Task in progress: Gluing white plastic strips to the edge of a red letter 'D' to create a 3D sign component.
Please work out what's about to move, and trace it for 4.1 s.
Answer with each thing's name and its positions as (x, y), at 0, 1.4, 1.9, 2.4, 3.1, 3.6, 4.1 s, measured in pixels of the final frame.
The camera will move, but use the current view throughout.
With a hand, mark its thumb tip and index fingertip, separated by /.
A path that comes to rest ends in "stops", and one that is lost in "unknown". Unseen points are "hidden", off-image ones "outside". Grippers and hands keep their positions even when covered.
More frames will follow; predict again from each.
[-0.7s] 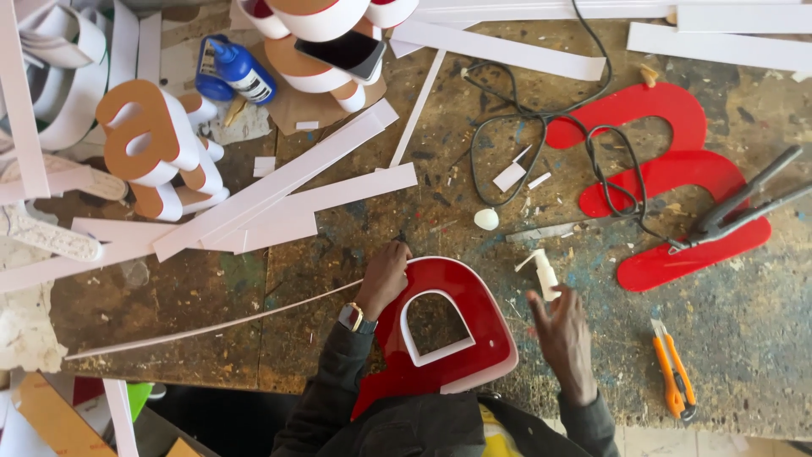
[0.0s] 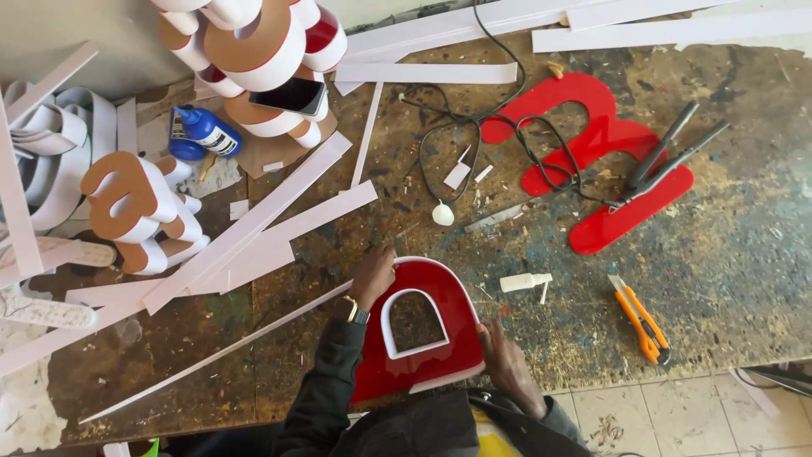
red letter with white edging: (416, 328) (416, 285) (417, 281) (415, 284) (409, 293) stops
long curved white plastic strip: (273, 326) (331, 242) (332, 237) (323, 240) (300, 250) (296, 274) (325, 291)
left hand: (393, 267)/(393, 264) (413, 249)/(419, 254) (416, 248)/(417, 254) (417, 250)/(414, 255) (362, 271)/(369, 256) (369, 284)/(378, 265) (373, 290)/(379, 272)
right hand: (482, 337)/(485, 314) (447, 261)/(445, 258) (446, 255)/(443, 253) (437, 255)/(439, 258) (432, 257)/(440, 261) stops

